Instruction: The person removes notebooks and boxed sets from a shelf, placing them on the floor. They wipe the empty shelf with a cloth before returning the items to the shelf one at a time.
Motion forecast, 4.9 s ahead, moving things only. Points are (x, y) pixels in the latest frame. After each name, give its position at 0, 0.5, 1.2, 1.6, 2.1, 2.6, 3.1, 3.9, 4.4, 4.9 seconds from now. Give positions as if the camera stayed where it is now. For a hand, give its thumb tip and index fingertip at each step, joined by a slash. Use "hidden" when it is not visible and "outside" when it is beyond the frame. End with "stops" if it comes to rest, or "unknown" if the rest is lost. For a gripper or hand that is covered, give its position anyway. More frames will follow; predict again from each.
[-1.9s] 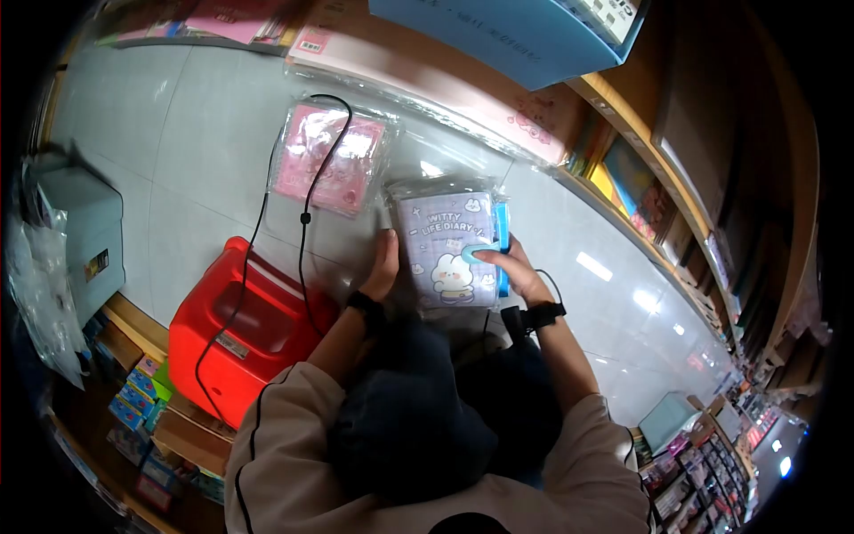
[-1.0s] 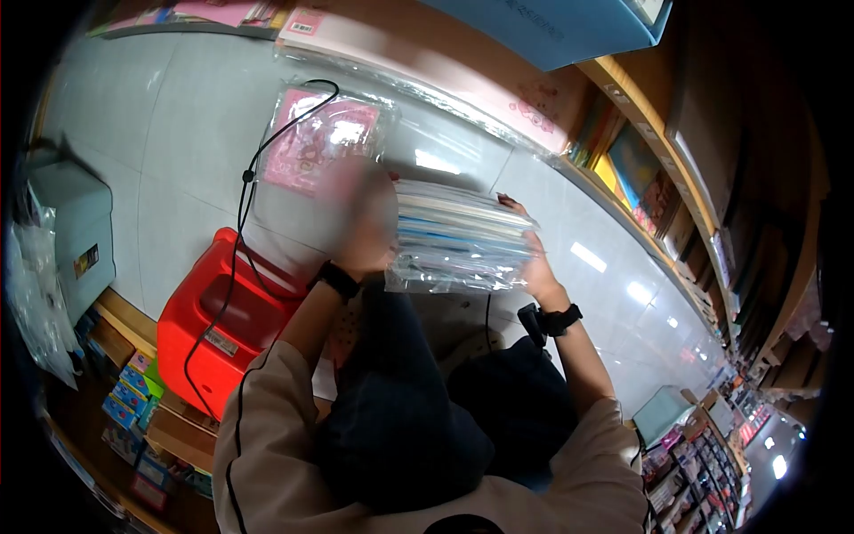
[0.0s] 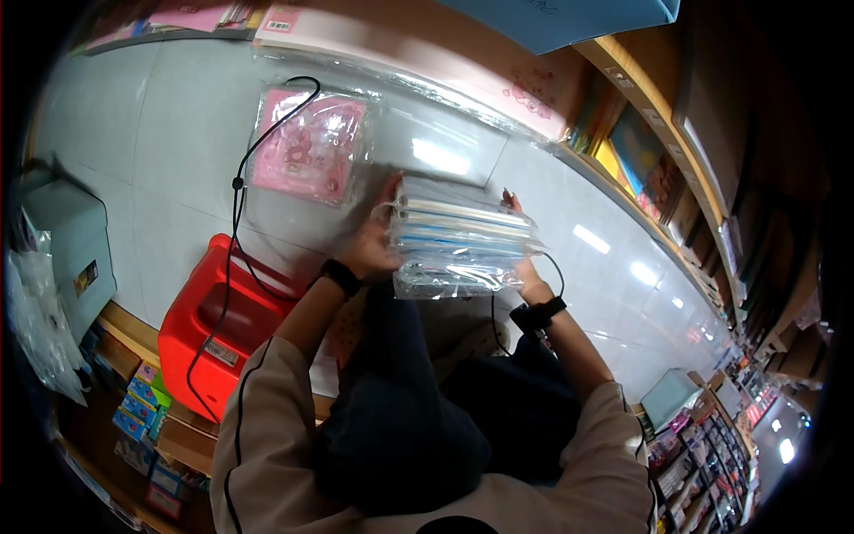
stack of plastic-wrapped purple and blue bunny diaries: (462, 240) (461, 240) (610, 406) hidden hidden hidden hidden hidden hidden hidden
left hand: (414, 249)/(410, 203) (406, 250)/(400, 184) (475, 369)/(475, 193) unknown
right hand: (498, 234)/(501, 203) (488, 237)/(498, 202) (630, 380)/(681, 280) unknown

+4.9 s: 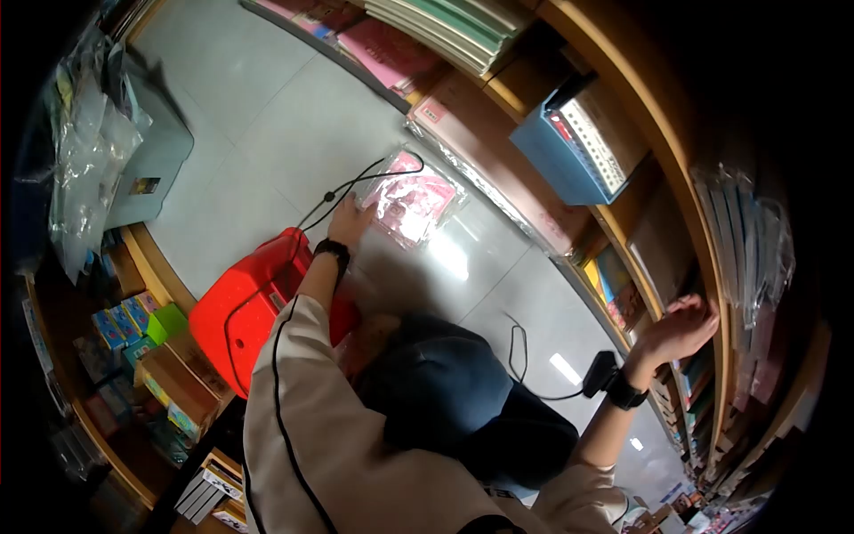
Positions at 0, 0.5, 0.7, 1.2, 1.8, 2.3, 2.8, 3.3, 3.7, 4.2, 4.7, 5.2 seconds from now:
stack of plastic-wrapped pink spiral notebooks: (412, 199) (411, 201) (415, 207) (430, 238) (436, 248) (428, 248) (442, 268) (473, 265) (471, 273) (472, 269) (492, 273) (703, 238)
left hand: (373, 201)/(353, 191) (390, 191)/(383, 183) (391, 198)/(385, 188) (407, 238)/(402, 228) (411, 250)/(406, 241) (401, 245)/(400, 236) (414, 261)/(420, 244) (440, 283)/(448, 234) (442, 282)/(449, 231) (442, 277)/(450, 229) (455, 292)/(463, 244) (635, 214)/(608, 113)
right hand: (712, 317)/(706, 295) (451, 225)/(450, 224) (440, 215)/(434, 214) (454, 233)/(456, 245) (460, 237)/(468, 249) (450, 239)/(462, 244) (463, 274)/(475, 257) (490, 293)/(506, 253) (484, 297)/(509, 252) (482, 288)/(503, 251) (508, 309)/(527, 260) (653, 284)/(651, 212)

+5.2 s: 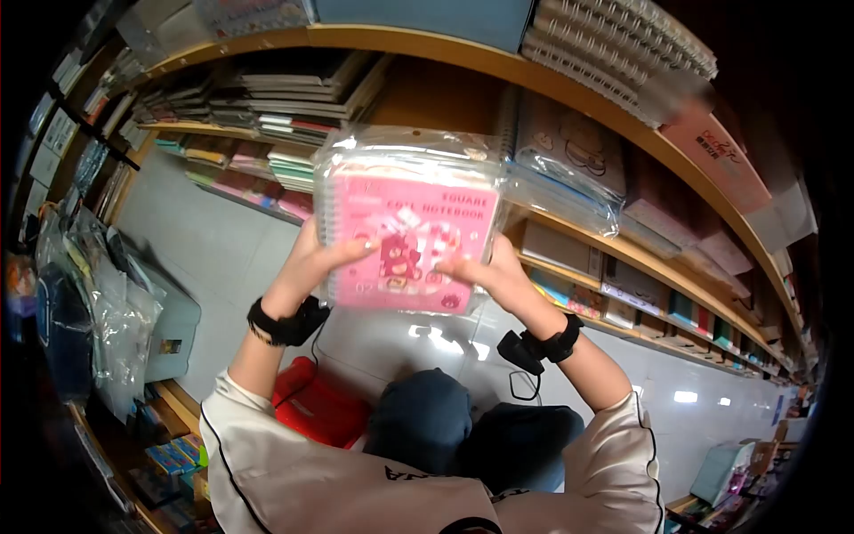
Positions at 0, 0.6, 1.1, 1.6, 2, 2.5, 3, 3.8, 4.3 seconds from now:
stack of plastic-wrapped pink spiral notebooks: (408, 230) (413, 171) (408, 139) (422, 121) (422, 117) (432, 118) (454, 128) stops
left hand: (372, 244)/(369, 206) (380, 145)/(390, 153) (309, 170)/(318, 157) (439, 168)/(360, 154) (466, 164)/(358, 147) (467, 149)/(364, 141) (407, 219)/(394, 198) (342, 367)/(338, 358) (288, 318)/(283, 317)
right hand: (445, 265)/(446, 228) (472, 215)/(441, 210) (460, 176)/(438, 181) (472, 147)/(452, 149) (516, 288)/(504, 272) (569, 314)/(558, 301) (745, 321)/(727, 340) (602, 296)/(596, 297) (574, 278)/(569, 279)

